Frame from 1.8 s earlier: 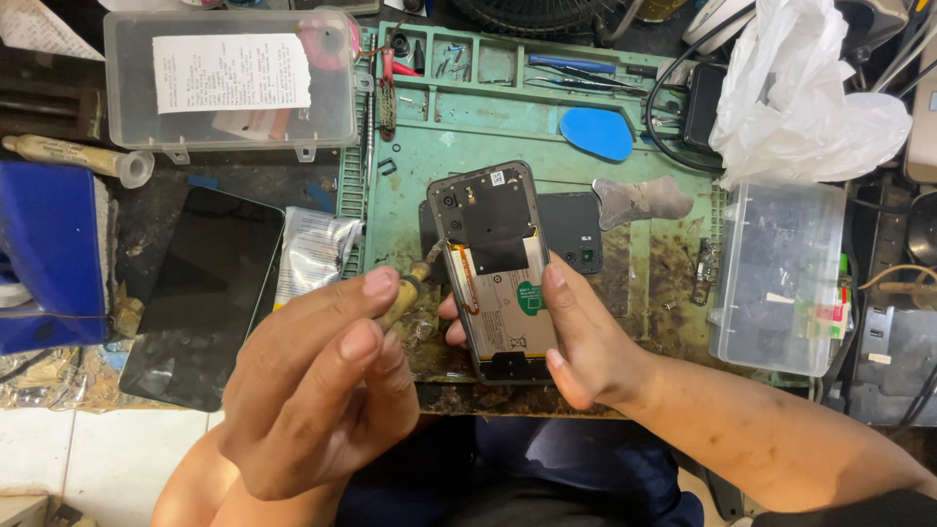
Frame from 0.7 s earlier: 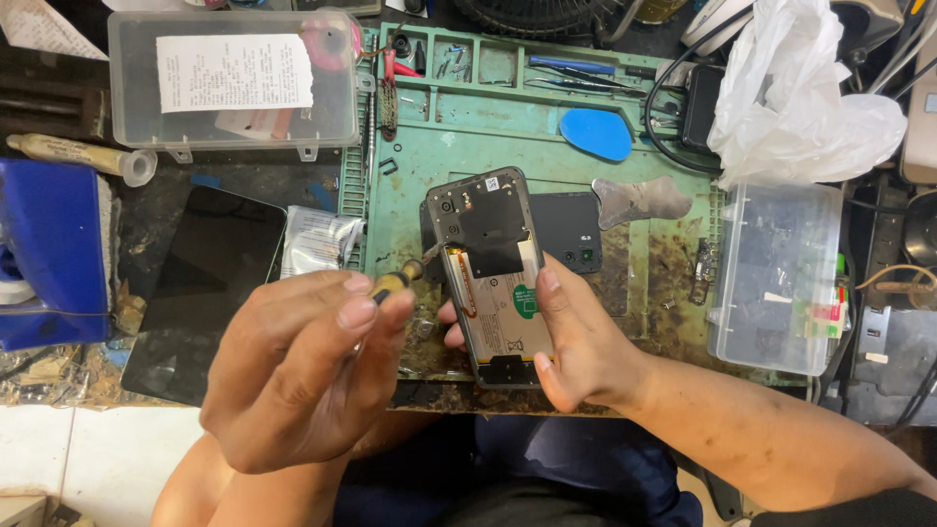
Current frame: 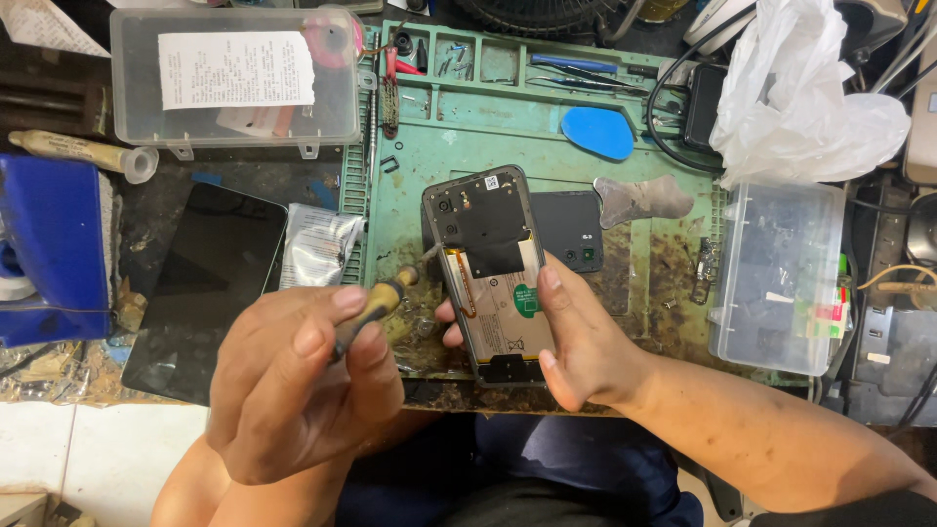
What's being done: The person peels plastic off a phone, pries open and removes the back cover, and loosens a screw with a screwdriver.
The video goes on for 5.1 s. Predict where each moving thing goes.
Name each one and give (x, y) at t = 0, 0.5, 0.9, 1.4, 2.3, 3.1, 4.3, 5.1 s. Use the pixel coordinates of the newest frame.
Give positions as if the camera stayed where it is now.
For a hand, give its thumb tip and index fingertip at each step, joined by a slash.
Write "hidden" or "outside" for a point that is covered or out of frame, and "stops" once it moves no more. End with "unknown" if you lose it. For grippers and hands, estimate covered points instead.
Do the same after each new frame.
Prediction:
opened phone with exposed battery: (490, 275) (487, 279) (489, 276) (489, 276) (490, 275) (503, 267) (482, 291) (478, 291)
yellow and black screwdriver: (378, 303) (360, 311) (362, 308) (362, 307) (363, 308) (363, 286) (379, 281) (449, 359)
left hand: (353, 335)/(310, 332) (340, 380)/(276, 337) (312, 390)/(275, 328) (331, 362)/(288, 329) (325, 332)/(288, 322) (353, 303)/(294, 265) (407, 286)/(280, 246) (440, 430)/(416, 460)
right hand: (536, 305)/(464, 263) (534, 313)/(464, 263) (536, 302)/(467, 264) (536, 302)/(466, 264) (538, 300)/(467, 262) (558, 286)/(477, 246) (523, 384)/(497, 271) (505, 397)/(530, 301)

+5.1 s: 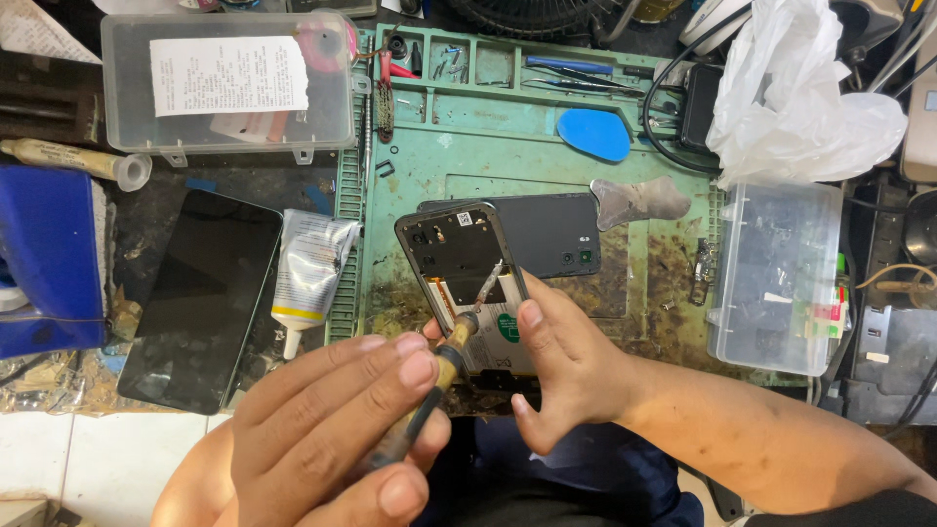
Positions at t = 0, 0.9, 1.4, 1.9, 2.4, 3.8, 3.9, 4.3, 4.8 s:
yellow and black screwdriver: (444, 366) (457, 355) (465, 350) (474, 349) (456, 363) (433, 345) (436, 351) (430, 344) (431, 339)
left hand: (435, 437)/(409, 471) (458, 445)/(439, 432) (424, 445)/(443, 421) (461, 460)/(472, 451) (448, 434)/(450, 427) (412, 421)/(367, 423) (426, 413)/(376, 418) (388, 431)/(369, 401) (427, 390)/(356, 390)
right hand: (502, 402)/(524, 307) (481, 368)/(466, 290) (472, 381)/(471, 303) (474, 359)/(469, 296) (478, 345)/(457, 296) (479, 360)/(463, 286) (479, 356)/(463, 288) (479, 361)/(467, 279) (486, 373)/(476, 274)

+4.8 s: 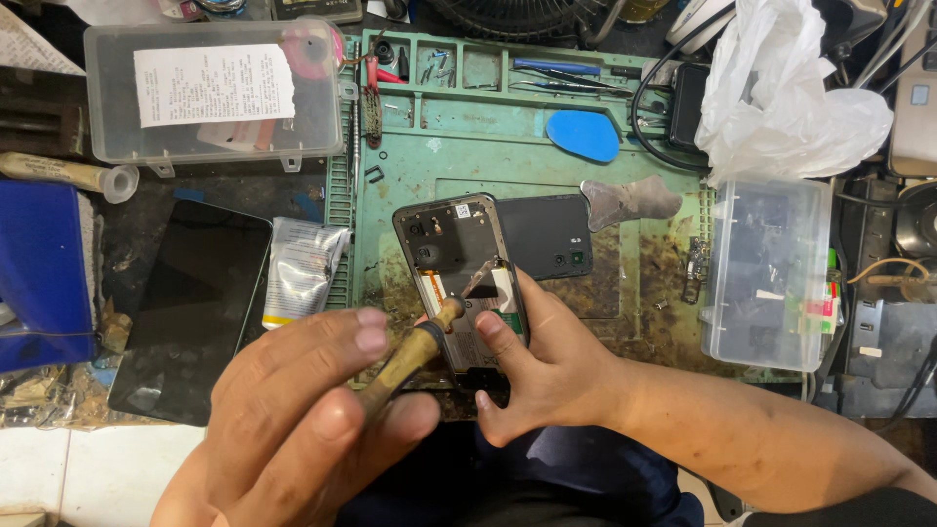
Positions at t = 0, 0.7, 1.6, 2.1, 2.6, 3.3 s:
opened phone with exposed battery: (463, 291) (460, 291) (460, 294) (456, 299) (456, 300) (453, 314)
yellow and black screwdriver: (416, 348) (357, 287) (340, 275) (338, 279) (348, 292) (396, 353)
left hand: (415, 399)/(336, 405) (367, 304)/(200, 256) (345, 299)/(212, 276) (342, 298)/(198, 279) (366, 308)/(215, 314) (389, 433)/(319, 456)
right hand: (478, 379)/(466, 278) (462, 362)/(442, 288) (464, 362)/(444, 293) (462, 365)/(439, 292) (469, 388)/(449, 307) (476, 401)/(473, 341)

